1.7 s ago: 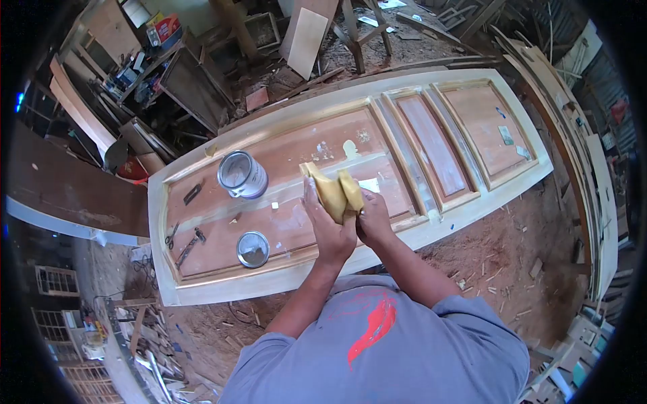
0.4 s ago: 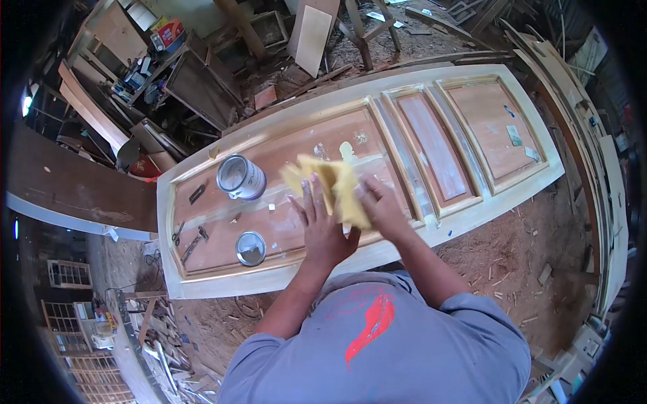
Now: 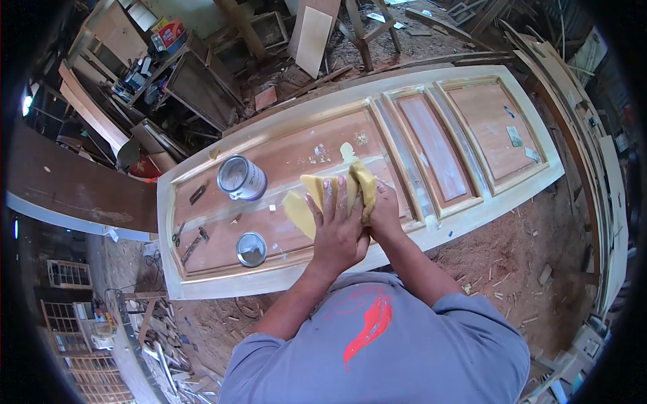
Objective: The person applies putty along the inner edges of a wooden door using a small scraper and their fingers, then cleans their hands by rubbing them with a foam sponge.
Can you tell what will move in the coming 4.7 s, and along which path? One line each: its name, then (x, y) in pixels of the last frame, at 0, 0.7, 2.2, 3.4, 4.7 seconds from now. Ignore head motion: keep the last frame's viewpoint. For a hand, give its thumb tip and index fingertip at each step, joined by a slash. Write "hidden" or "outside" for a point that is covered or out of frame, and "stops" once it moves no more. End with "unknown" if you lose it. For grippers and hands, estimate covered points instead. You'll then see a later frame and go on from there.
yellow foam sponge: (337, 191) (344, 212) (334, 195) (318, 220) (322, 171)
left hand: (365, 230)/(361, 189) (345, 267)/(354, 259) (214, 232)/(252, 246) (223, 195)/(255, 142) (383, 264)/(336, 186)
right hand: (370, 174)/(352, 178) (349, 194)/(343, 206) (384, 167)/(367, 174) (324, 234)/(317, 218) (363, 162)/(342, 167)

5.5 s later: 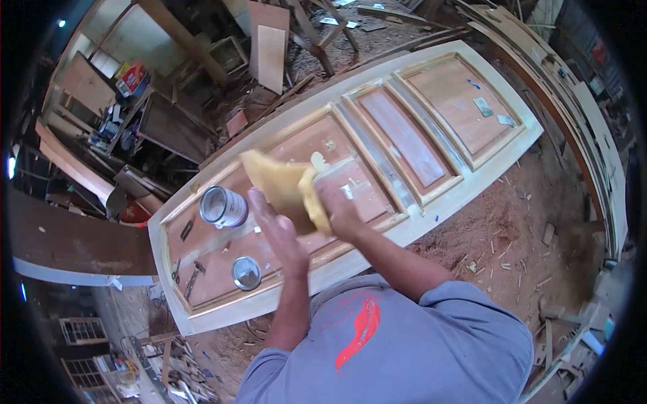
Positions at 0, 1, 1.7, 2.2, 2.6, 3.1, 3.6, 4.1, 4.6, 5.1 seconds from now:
yellow foam sponge: (289, 190) (319, 216) (312, 205) (288, 205) (307, 207) (310, 215) (300, 192) (279, 194) (285, 213) (289, 216)
left hand: (287, 216)/(255, 192) (311, 213)/(296, 204) (292, 203)/(298, 200) (263, 208)/(276, 195) (286, 201)/(294, 205) (296, 215)/(293, 203) (274, 192)/(281, 190) (251, 211)/(264, 206) (263, 200)/(272, 201) (265, 221)/(277, 207)
right hand: (314, 187)/(302, 194) (329, 266)/(313, 259) (319, 266)/(304, 257) (322, 270)/(313, 263) (315, 275)/(310, 259) (318, 273)/(317, 259) (305, 241)/(301, 234) (271, 253)/(269, 256) (293, 260)/(299, 244) (313, 263)/(316, 258)

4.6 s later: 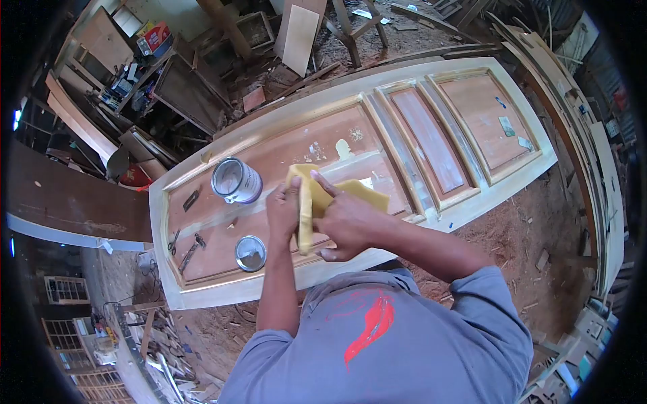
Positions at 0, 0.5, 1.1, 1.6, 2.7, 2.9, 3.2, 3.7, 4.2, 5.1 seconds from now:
yellow foam sponge: (316, 197) (327, 201) (318, 239) (317, 242) (373, 235) (397, 236) (481, 224) (507, 200) (507, 163) (539, 135)
left hand: (296, 180)/(303, 182) (301, 202)/(313, 189) (327, 218)/(325, 213) (301, 226)/(310, 220) (376, 217)/(377, 226) (396, 202)/(396, 211) (483, 206)/(476, 216) (502, 195)/(497, 198) (495, 150)/(494, 157) (534, 124)/(531, 130)
right hand: (326, 248)/(333, 231) (342, 253)/(345, 249) (353, 262)/(353, 256) (413, 206)/(361, 233) (353, 275)/(359, 253) (410, 277)/(409, 251) (492, 265)/(482, 252) (534, 223)/(515, 223) (517, 182)/(503, 175) (564, 144)/(554, 133)

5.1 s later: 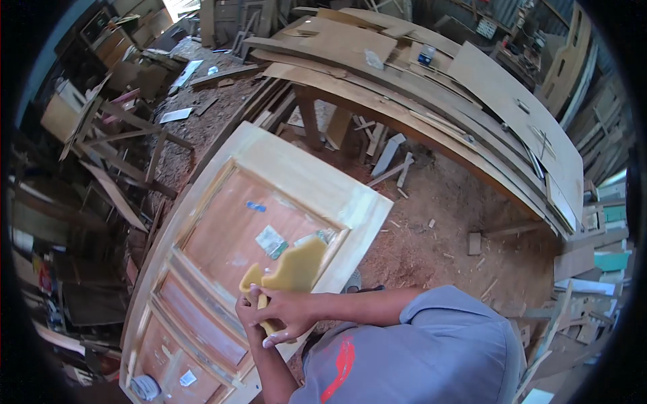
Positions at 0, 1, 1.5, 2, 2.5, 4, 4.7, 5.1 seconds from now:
yellow foam sponge: (280, 277) (256, 329) outside outside outside hidden hidden hidden
left hand: (249, 287)/(257, 289) (236, 335)/(239, 328) outside outside outside unknown
right hand: (269, 345)/(253, 326) (266, 366)/(245, 355) outside outside outside unknown

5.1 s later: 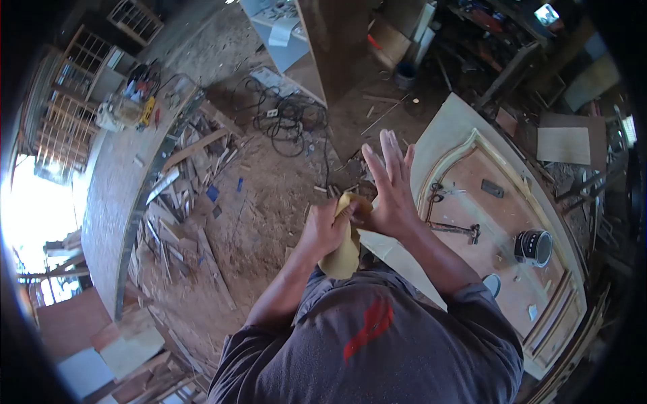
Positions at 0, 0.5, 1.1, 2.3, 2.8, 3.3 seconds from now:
yellow foam sponge: (345, 236) (328, 202) (317, 210) (236, 225) (199, 239) (188, 285)
left hand: (353, 205)/(349, 210) (310, 176)/(335, 170) (310, 161)/(326, 177) (216, 195)/(230, 196) (184, 220)/(192, 216) (166, 275)/(172, 269)
right hand: (351, 206)/(365, 147) (329, 184)/(341, 121) (306, 174)/(295, 142) (215, 206)/(181, 190) (181, 223)/(158, 202) (171, 283)/(147, 283)

